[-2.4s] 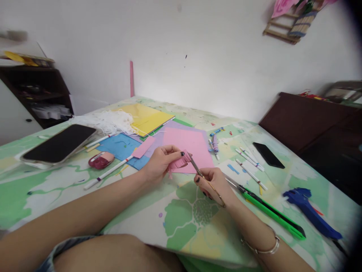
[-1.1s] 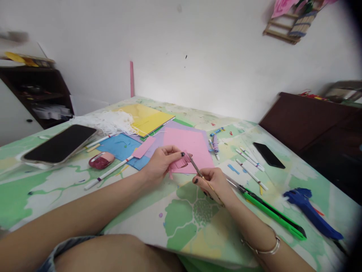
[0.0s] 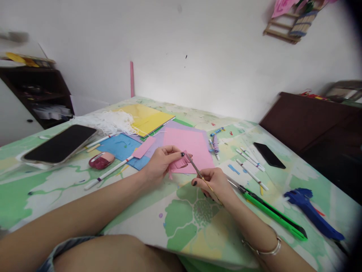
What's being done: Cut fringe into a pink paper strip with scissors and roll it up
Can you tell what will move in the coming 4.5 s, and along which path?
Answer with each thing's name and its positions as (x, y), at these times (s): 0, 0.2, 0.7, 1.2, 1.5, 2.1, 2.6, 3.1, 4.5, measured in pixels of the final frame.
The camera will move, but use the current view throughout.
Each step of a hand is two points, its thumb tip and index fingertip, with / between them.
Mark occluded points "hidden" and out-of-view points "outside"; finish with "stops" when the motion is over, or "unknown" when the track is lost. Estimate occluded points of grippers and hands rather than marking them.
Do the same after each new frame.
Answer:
right hand: (189, 181)/(200, 188) (188, 181)/(200, 188) (191, 178)/(201, 186) (192, 176)/(200, 185) (191, 177)/(200, 186) (189, 179)/(204, 185) (189, 178)/(203, 186) (189, 179)/(202, 186) (194, 175)/(201, 183)

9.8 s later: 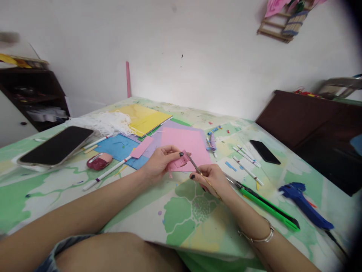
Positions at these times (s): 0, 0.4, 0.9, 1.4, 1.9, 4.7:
gold-handled scissors: (199, 172) (199, 172) (199, 173) (210, 163) (205, 160) (202, 163)
fringed pink paper strip: (178, 162) (177, 162) (177, 162) (178, 160) (182, 175) (184, 173)
left hand: (185, 153)/(181, 155) (185, 153)/(181, 155) (185, 153)/(181, 155) (184, 151)/(181, 153) (192, 170)/(190, 170) (183, 163)/(181, 162)
right hand: (188, 176)/(199, 183) (187, 175)/(200, 183) (188, 175)/(198, 182) (200, 161)/(205, 171) (207, 166)/(208, 157) (284, 165)/(281, 157)

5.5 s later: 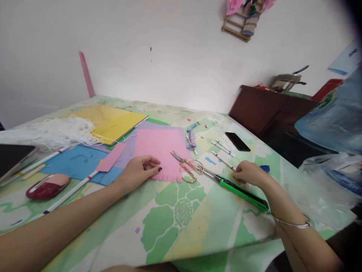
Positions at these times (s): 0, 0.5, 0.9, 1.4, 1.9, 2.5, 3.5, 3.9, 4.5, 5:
fringed pink paper strip: (166, 177) (166, 177) (149, 180) (157, 177) (153, 176) (162, 177) (155, 178) stops
small yellow paper strip: (232, 173) (231, 171) (174, 176) (169, 176) (168, 175) (167, 176) (178, 165) (205, 151) (118, 179) (159, 164)
left hand: (161, 169)/(160, 166) (155, 174)/(156, 169) (142, 173)/(145, 169) (150, 168)/(151, 165) (145, 170)/(147, 168) (164, 169)/(168, 174) (131, 170)/(127, 171) (82, 193)/(78, 197) (107, 182)/(106, 187) (156, 169)/(156, 166)
right hand: (239, 177)/(242, 184) (235, 174)/(236, 178) (178, 181)/(179, 180) (171, 179)/(171, 179) (171, 178)/(172, 176) (168, 178)/(167, 179) (178, 166)/(179, 168) (209, 154)/(207, 151) (183, 168)/(185, 165) (184, 167)/(182, 169)

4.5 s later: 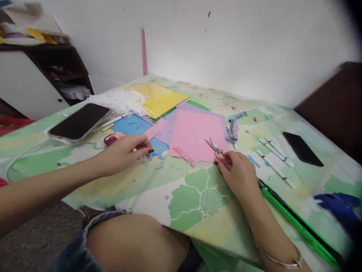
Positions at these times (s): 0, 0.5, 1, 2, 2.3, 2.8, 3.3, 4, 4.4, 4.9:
gold-handled scissors: (219, 153) (218, 153) (217, 152) (209, 167) (207, 168) (207, 168) (210, 164) (220, 159) (218, 156) (221, 155)
small yellow paper strip: (158, 150) (195, 147) (198, 150) (193, 142) (193, 143) (193, 145) (191, 150) (188, 157) stops
left hand: (151, 150)/(149, 153) (193, 151)/(193, 149) (195, 153)/(195, 153) (190, 145)/(189, 146) (190, 147)/(189, 148) (190, 148)/(189, 149) (184, 143)/(184, 143) (165, 126)/(168, 125) (171, 115)/(173, 114) (179, 116)/(179, 118)
right hand: (219, 159)/(221, 157) (220, 158)/(217, 159) (220, 157)/(221, 153) (200, 173)/(203, 175) (198, 174)/(203, 178) (197, 174)/(202, 175) (200, 170)/(205, 176) (215, 163)/(214, 163) (218, 162)/(216, 161) (224, 160)/(220, 162)

